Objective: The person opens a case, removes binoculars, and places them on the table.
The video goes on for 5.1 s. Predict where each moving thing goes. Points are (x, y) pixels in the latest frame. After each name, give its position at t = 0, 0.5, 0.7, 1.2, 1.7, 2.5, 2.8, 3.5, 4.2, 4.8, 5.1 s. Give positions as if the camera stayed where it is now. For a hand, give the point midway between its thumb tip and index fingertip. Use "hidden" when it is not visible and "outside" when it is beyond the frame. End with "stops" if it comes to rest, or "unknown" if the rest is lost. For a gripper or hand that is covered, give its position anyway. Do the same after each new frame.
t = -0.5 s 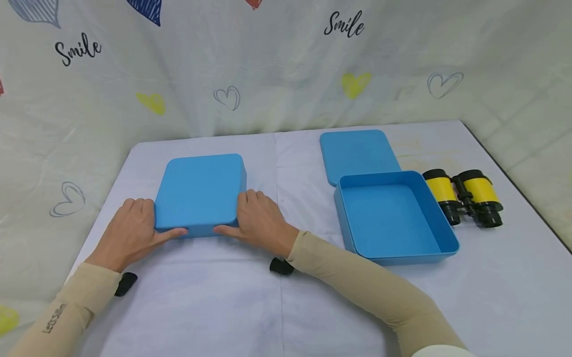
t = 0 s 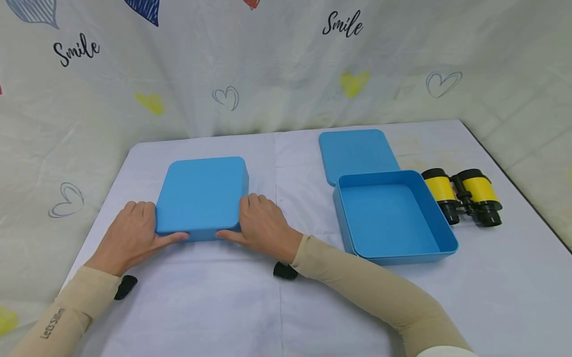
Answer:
blue plastic case base: (203, 207) (205, 211) (206, 213) (207, 217) (207, 221) (208, 228) (208, 230) (208, 236) (208, 241) stops
blue plastic case lid: (202, 194) (204, 198) (205, 200) (206, 204) (206, 209) (207, 216) (207, 218) (208, 224) (207, 230) stops
left hand: (176, 233) (177, 237) (176, 239) (177, 245) (177, 248) (176, 258) (177, 261) (177, 269) (176, 276) (170, 273) (164, 240)
right hand: (242, 228) (245, 233) (246, 235) (248, 240) (250, 245) (253, 255) (254, 258) (256, 264) (259, 270) (260, 273) (261, 258)

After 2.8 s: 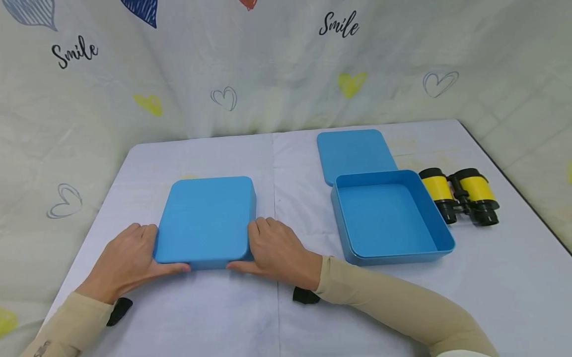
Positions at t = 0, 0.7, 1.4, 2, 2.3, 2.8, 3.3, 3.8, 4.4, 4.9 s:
blue plastic case base: (206, 231) (206, 236) (206, 242) stops
blue plastic case lid: (206, 219) (206, 225) (205, 231) stops
left hand: (175, 262) (175, 270) (174, 277) (168, 274) (163, 241) (171, 204) (177, 196) (180, 202) (178, 206) (179, 206)
right hand: (252, 258) (255, 264) (257, 270) (258, 273) (259, 259) (252, 223) (257, 218) stops

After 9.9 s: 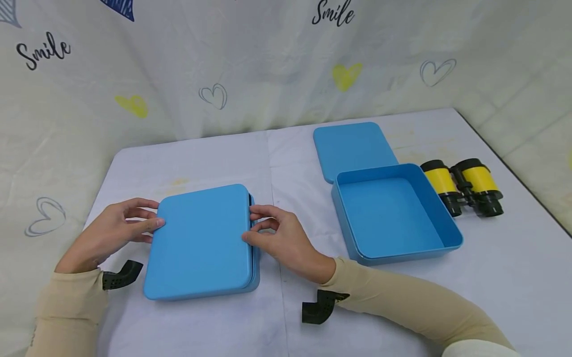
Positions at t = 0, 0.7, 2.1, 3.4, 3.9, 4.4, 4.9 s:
blue plastic case lid: (199, 239) (199, 238) (201, 230) (207, 213) (207, 200) (205, 188) (203, 180)
left hand: (168, 215) (165, 214) (163, 208) (165, 194) (162, 184) (161, 175) (160, 170)
right hand: (254, 222) (254, 220) (258, 211) (264, 195) (264, 181) (260, 170) (258, 161)

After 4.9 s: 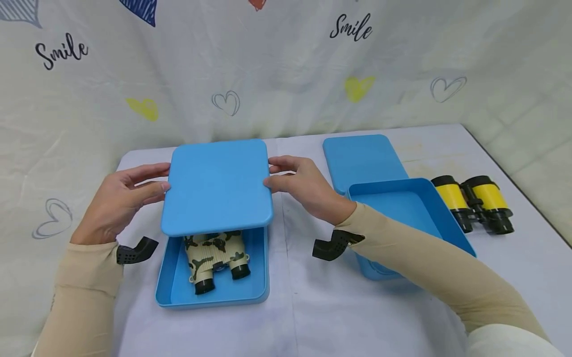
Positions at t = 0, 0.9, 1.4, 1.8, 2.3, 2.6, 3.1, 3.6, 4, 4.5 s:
blue plastic case lid: (218, 186) (219, 174) (220, 167) (222, 161) (224, 158) (227, 157) (229, 162) (232, 168) (234, 170) (235, 173)
left hand: (175, 175) (179, 165) (181, 157) (185, 150) (191, 149) (195, 152) (198, 157) (202, 164) (206, 170) (206, 174)
right hand: (274, 170) (271, 158) (269, 154) (271, 150) (271, 149) (272, 150) (274, 155) (275, 160) (276, 161) (276, 169)

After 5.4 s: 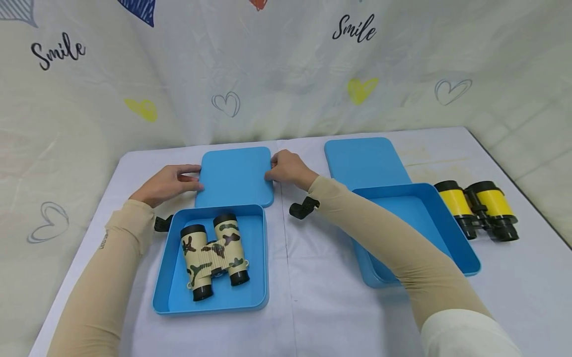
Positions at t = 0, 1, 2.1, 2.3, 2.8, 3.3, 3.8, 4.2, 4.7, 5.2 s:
left hand: (209, 176) (195, 176) (192, 193) (191, 195) (191, 203) (187, 211) (179, 221) (176, 224) stops
right hand: (280, 174) (279, 165) (276, 177) (274, 179) (270, 187) (263, 201) (249, 219) (237, 231) (226, 242) (224, 246)

